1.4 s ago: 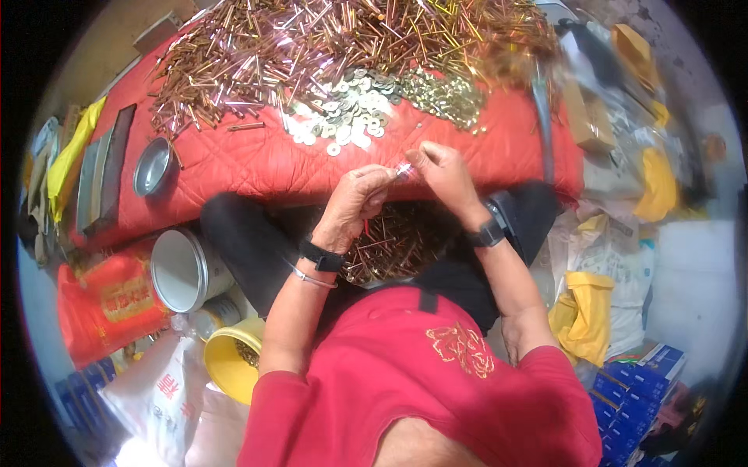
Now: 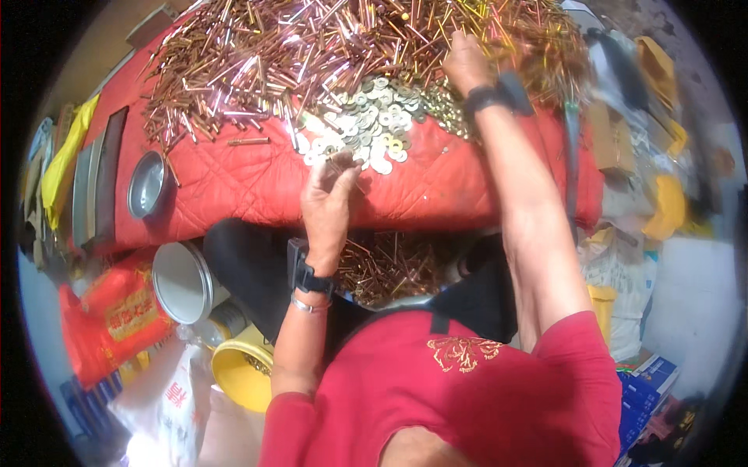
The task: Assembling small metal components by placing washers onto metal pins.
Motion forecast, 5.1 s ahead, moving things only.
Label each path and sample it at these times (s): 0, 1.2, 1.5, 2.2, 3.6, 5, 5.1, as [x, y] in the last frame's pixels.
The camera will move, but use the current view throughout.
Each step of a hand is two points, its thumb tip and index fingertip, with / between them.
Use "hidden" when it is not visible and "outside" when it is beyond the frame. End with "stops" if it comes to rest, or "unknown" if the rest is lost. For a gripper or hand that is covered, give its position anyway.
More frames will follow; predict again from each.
copper sleeve pin: hidden [350, 173] [359, 184] [375, 177] [407, 205] stops
left hand: [351, 169]/[350, 155] [354, 177]/[353, 170] [348, 179]/[349, 168] [358, 174]/[361, 168] [409, 203]/[414, 206] [408, 206]/[410, 214] [408, 207]/[411, 213]
right hand: [449, 52]/[454, 41] [422, 176]/[420, 172] [416, 171]/[414, 170] [418, 193]/[412, 184] [428, 187]/[424, 184] [419, 185]/[414, 155] [419, 185]/[410, 157]

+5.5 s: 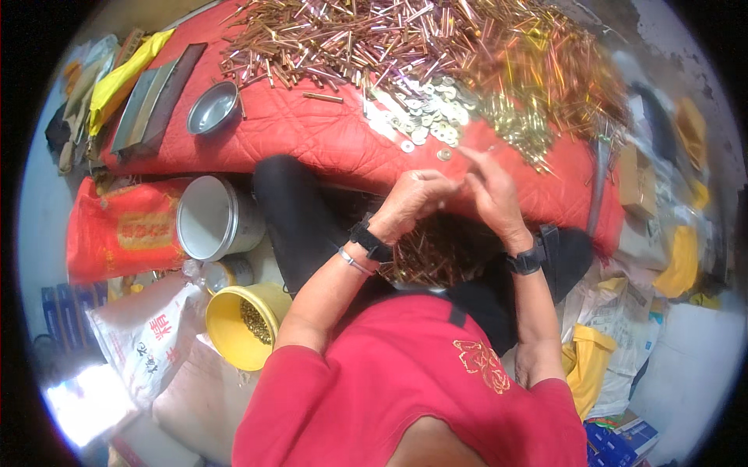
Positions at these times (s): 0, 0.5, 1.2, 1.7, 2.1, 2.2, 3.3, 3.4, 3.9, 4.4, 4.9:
copper sleeve pin: [324, 97] [324, 97] [327, 101] [404, 129] [410, 154] [413, 155] [419, 160] [421, 159] [414, 159] [417, 151] [453, 166]
left hand: [453, 183]/[455, 189] [444, 179]/[446, 189] [323, 102]/[324, 97] [400, 117]/[403, 114] [405, 144]/[405, 138] [407, 145]/[408, 138] [413, 152]/[410, 146] [414, 150]/[411, 145] [406, 150]/[404, 146] [411, 144]/[415, 140] [451, 166]/[455, 166]
right hand: [467, 171]/[465, 148] [462, 165]/[458, 150] [502, 87]/[497, 81] [472, 149]/[472, 137] [464, 163]/[464, 160] [468, 161]/[469, 162] [464, 153]/[470, 153] [465, 144]/[470, 144] [464, 153]/[466, 152] [474, 160]/[470, 156] [481, 176]/[476, 165]

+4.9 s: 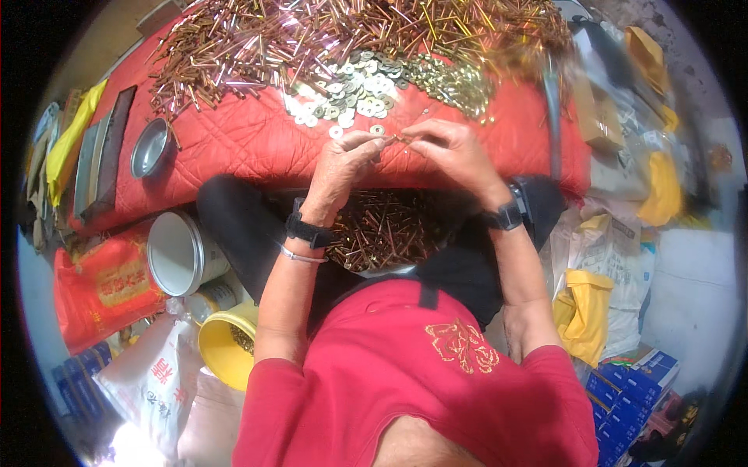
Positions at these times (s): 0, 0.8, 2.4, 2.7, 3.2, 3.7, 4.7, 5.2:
copper sleeve pin: [379, 142] [382, 159] [362, 139] [365, 142] [390, 157] [397, 159] [405, 164] [404, 165]
thin brass bolt: [400, 138] [402, 159] hidden hidden hidden hidden hidden hidden
left hand: [380, 142]/[386, 141] [373, 152]/[377, 153] [359, 134]/[375, 134] [359, 136]/[374, 135] [388, 156]/[391, 157] [393, 161]/[395, 162] [399, 166]/[400, 171] [397, 165]/[398, 169]
right hand: [415, 144]/[407, 134] [413, 161]/[406, 162] [436, 96]/[438, 92] [431, 96]/[433, 93] [407, 144]/[401, 133] [413, 151]/[411, 152] [415, 147]/[407, 132] [412, 146]/[406, 122]

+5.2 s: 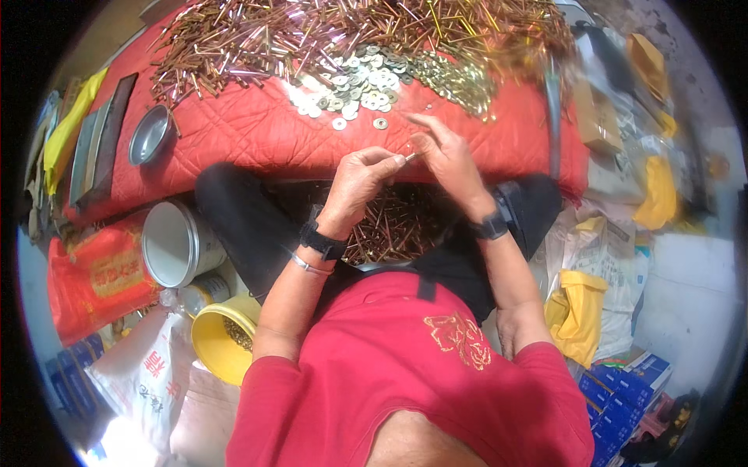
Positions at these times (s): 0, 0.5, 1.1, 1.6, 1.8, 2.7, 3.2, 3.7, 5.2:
copper sleeve pin: hidden hidden hidden hidden hidden [317, 81] [339, 98] [333, 118] [347, 124]
flat metal washer: [380, 123] [380, 123] [380, 123] [380, 123] [380, 123] [380, 123] [380, 123] [395, 127] hidden
left hand: [402, 157]/[402, 162] [399, 161]/[400, 167] [398, 161]/[399, 166] [390, 160]/[389, 167] [399, 169]/[396, 161] [310, 68]/[303, 68] [342, 101]/[341, 96] [336, 124]/[333, 120] [333, 119]/[333, 120]
right hand: [416, 138]/[412, 115] [414, 144]/[411, 120] [411, 146]/[405, 127] [403, 143]/[393, 136] [399, 145]/[390, 141] [468, 64]/[468, 60] [430, 107]/[426, 97] [406, 129]/[411, 130] [419, 127]/[414, 119]

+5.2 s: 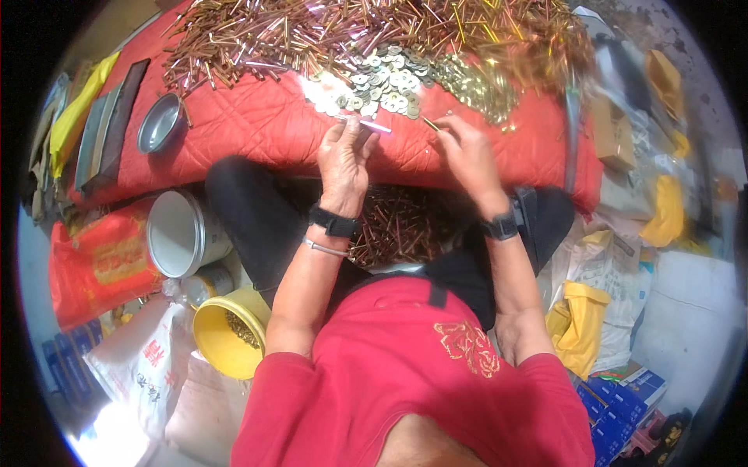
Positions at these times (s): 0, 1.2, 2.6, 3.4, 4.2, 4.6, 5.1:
copper sleeve pin: [366, 124] [369, 127] [369, 132] [392, 114] [385, 127] [404, 129] [405, 140]
left hand: [352, 118]/[351, 119] [361, 125]/[360, 119] [360, 130]/[375, 128] [395, 116]/[399, 121] [387, 123]/[392, 126] [396, 129]/[402, 138] [399, 138]/[402, 146]
right hand: [440, 132]/[435, 124] [439, 118]/[433, 113] [446, 87]/[449, 85] [465, 116]/[459, 108] [462, 99]/[466, 99] [435, 117]/[431, 113] [424, 137]/[420, 129]

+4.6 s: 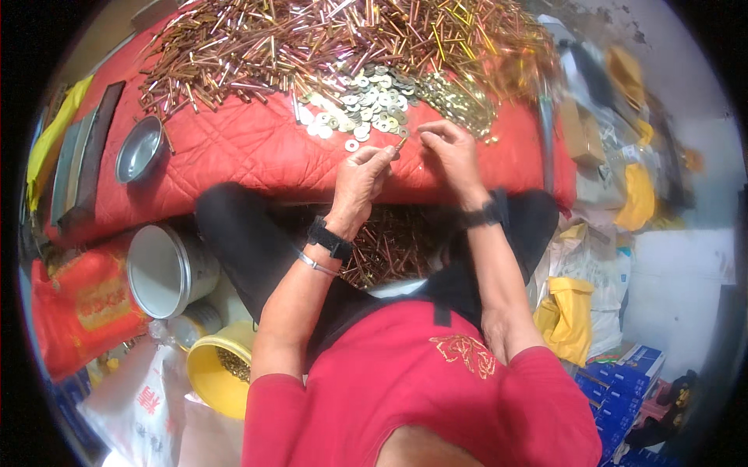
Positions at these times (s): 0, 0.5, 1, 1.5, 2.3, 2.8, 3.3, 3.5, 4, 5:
copper sleeve pin: [396, 148] [400, 159] [391, 173] [411, 167] [398, 164] [403, 172] [399, 168] [397, 176] hidden hidden
left hand: [389, 149]/[394, 158] [394, 158]/[396, 166] [390, 161]/[397, 172] [405, 167]/[404, 175] [394, 161]/[395, 171] [398, 168]/[397, 177] [390, 164]/[390, 177] [391, 175]/[389, 186] [323, 117]/[301, 104] [254, 100]/[241, 83]
right hand: [423, 135]/[418, 131] [417, 155]/[414, 147] [422, 158]/[411, 141] [423, 151]/[418, 131] [411, 147]/[407, 125] [409, 156]/[403, 130] [413, 157]/[401, 137] [408, 164]/[401, 148] [415, 165]/[413, 152] [444, 56]/[446, 55]

